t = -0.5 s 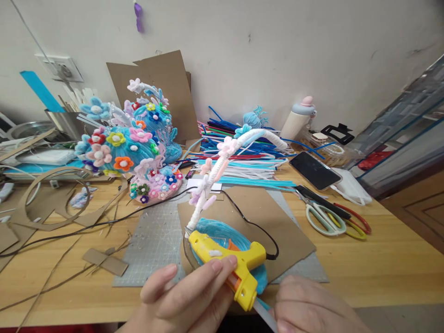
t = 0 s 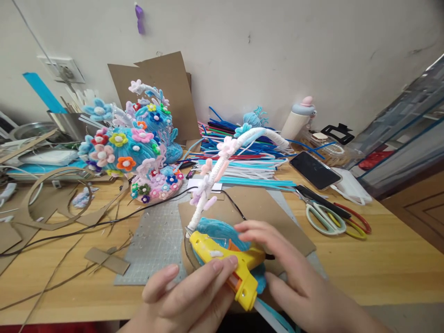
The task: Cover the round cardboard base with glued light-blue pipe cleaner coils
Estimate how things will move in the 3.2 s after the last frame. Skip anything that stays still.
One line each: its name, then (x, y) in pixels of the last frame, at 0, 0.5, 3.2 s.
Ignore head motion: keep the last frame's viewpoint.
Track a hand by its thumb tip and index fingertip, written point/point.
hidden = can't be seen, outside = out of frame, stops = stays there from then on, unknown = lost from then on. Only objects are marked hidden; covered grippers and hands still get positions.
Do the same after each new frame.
round cardboard base with blue coil and white flower stem: hidden (225, 258) (223, 243)
yellow hot glue gun: hidden (256, 257) (305, 253)
light-blue pipe cleaner strand: hidden (260, 308) (253, 294)
right hand: (266, 271)/(246, 245) (257, 267)/(247, 243) (295, 272)/(280, 263)

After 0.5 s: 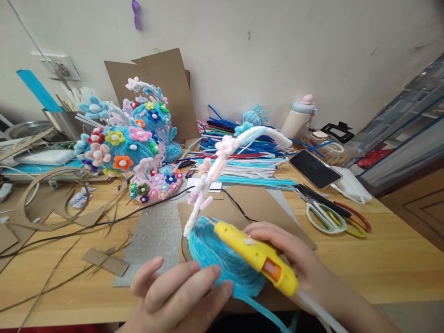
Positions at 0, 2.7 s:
round cardboard base with blue coil and white flower stem: (225, 259) (224, 244)
yellow hot glue gun: (257, 257) (308, 254)
light-blue pipe cleaner strand: (262, 310) (255, 296)
left hand: (214, 290)/(230, 289) (205, 284)/(220, 265)
right hand: (258, 267)/(248, 243) (297, 273)/(282, 264)

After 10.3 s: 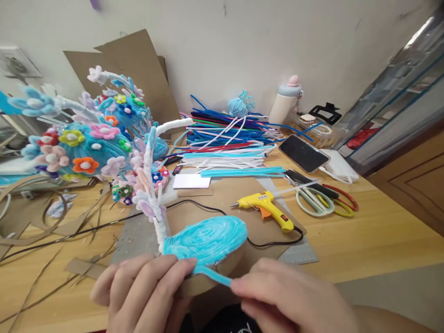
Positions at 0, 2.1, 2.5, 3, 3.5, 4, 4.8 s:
round cardboard base with blue coil and white flower stem: (205, 246) (204, 251) (206, 255) (236, 275) (215, 276) (212, 280) (213, 281)
light-blue pipe cleaner strand: (221, 278) (254, 246) (257, 252) (285, 286) hidden hidden hidden
left hand: (174, 280)/(185, 264) (181, 285)/(189, 275) (197, 278)/(206, 261) (222, 290)/(217, 279) (192, 294)/(196, 315) outside/(190, 313) (200, 292)/(206, 300)
right hand: (244, 305)/(229, 292) (245, 254)/(233, 246) (247, 259)/(239, 254) (281, 287)/(267, 286) (245, 288)/(227, 291) (249, 293)/(231, 294) (246, 296)/(230, 299)

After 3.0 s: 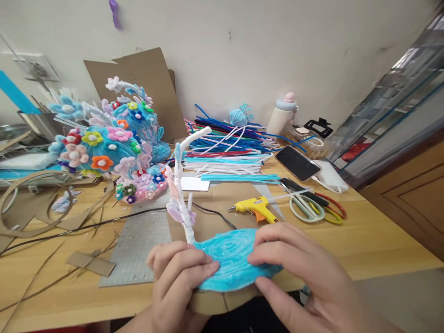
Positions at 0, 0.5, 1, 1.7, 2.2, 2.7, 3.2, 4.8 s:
round cardboard base with blue coil and white flower stem: (231, 263) (212, 265) (210, 266) (211, 268) (216, 259) (219, 254) (217, 255) (214, 256)
light-blue pipe cleaner strand: (271, 270) hidden hidden hidden hidden (227, 280) (235, 272) hidden
left hand: (219, 276)/(214, 268) (191, 281)/(194, 298) (191, 309)/(190, 292) (200, 276)/(205, 281) (208, 282)/(217, 279) (199, 279)/(208, 282) (195, 282)/(218, 287) unknown
right hand: (268, 272)/(256, 269) (238, 275)/(223, 275) (241, 279)/(226, 277) (238, 282)/(225, 282) (244, 276)/(232, 272) unknown

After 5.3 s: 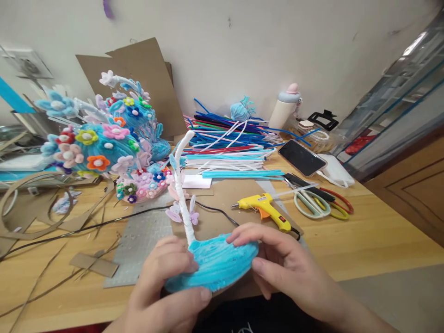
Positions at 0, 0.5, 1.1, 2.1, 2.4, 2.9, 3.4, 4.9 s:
round cardboard base with blue coil and white flower stem: (215, 265) (218, 269) (220, 272) (219, 273) (220, 270) (222, 269) (220, 273) (224, 268)
yellow hot glue gun: (262, 205) (262, 205) (262, 205) (262, 205) (262, 205) (262, 205) (262, 205) (242, 205)
light-blue pipe cleaner strand: hidden hidden hidden hidden hidden hidden (259, 305) (276, 293)
left hand: (185, 283)/(203, 300) (176, 291)/(202, 259) (182, 280)/(182, 281) (201, 304)/(212, 304) (206, 283)/(209, 272) (205, 284)/(210, 265) (200, 287)/(209, 291) (215, 285)/(236, 288)
right hand: (251, 262)/(236, 247) (255, 267)/(241, 252) (254, 268)/(241, 255) (248, 280)/(235, 263) (245, 275)/(232, 260) (248, 286)/(234, 262) (271, 211)/(273, 209) (240, 232)/(230, 205)

